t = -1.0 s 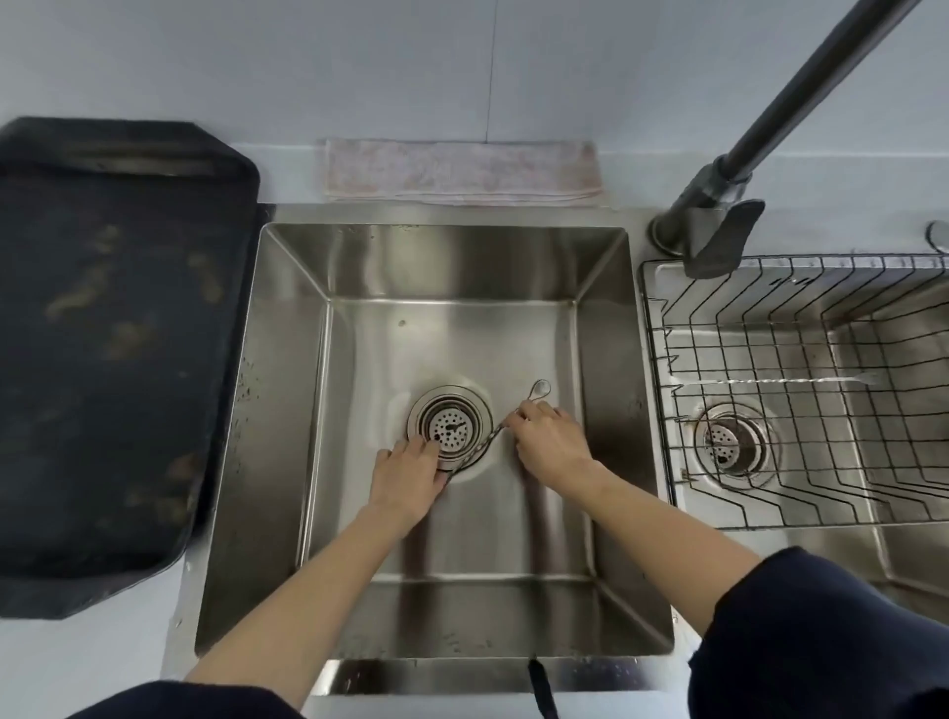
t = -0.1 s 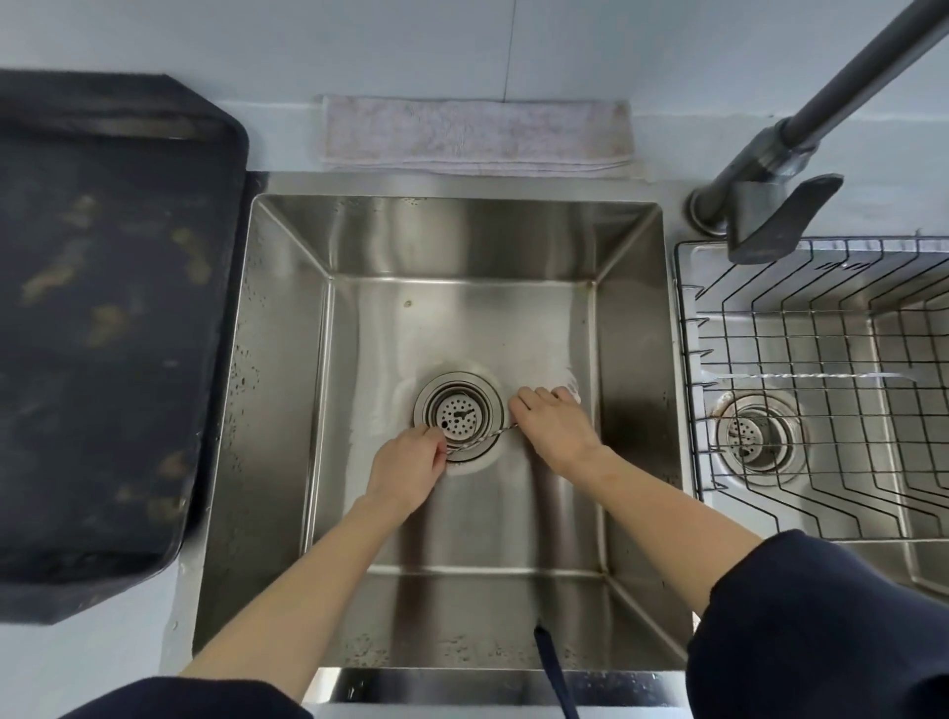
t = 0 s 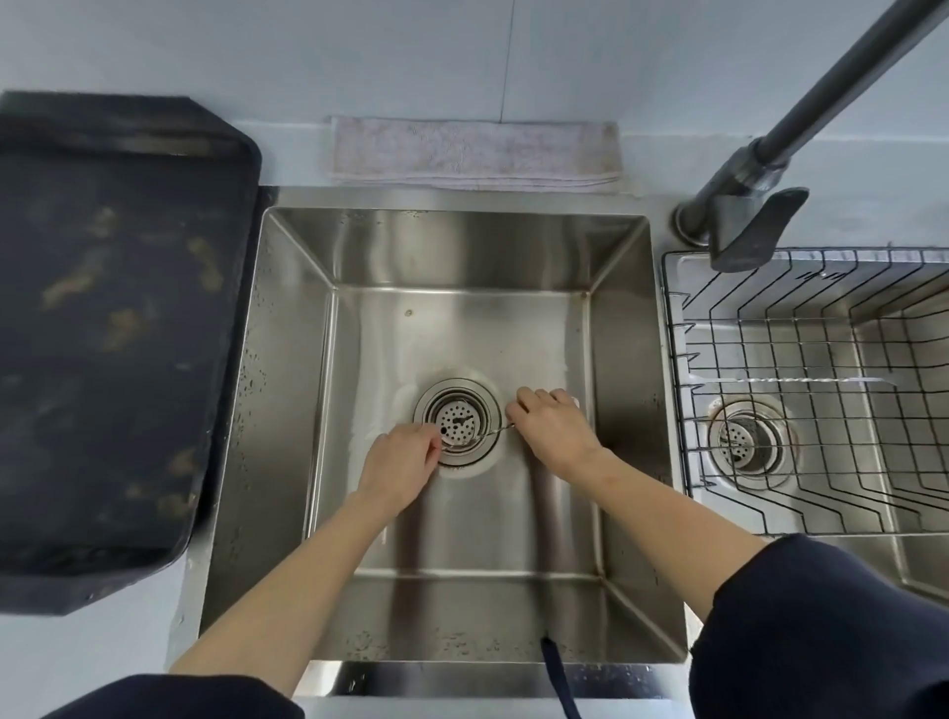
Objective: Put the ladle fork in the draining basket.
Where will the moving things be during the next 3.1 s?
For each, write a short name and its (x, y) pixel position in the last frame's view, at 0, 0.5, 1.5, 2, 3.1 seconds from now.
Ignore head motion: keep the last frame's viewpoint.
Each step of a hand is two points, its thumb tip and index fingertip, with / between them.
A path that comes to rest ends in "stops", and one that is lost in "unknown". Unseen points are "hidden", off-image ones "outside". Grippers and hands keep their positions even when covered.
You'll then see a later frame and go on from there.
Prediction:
twisted metal ladle fork: (494, 430) (502, 416) (826, 457) (883, 438) (820, 431)
left hand: (435, 440)/(436, 435) (438, 425)/(438, 413) (768, 456)/(752, 440) (839, 435)/(818, 424) (761, 422)/(759, 416)
right hand: (554, 477)/(530, 445) (562, 458)/(549, 438) (910, 495)/(920, 488) outside/(939, 415) (900, 425)/(865, 415)

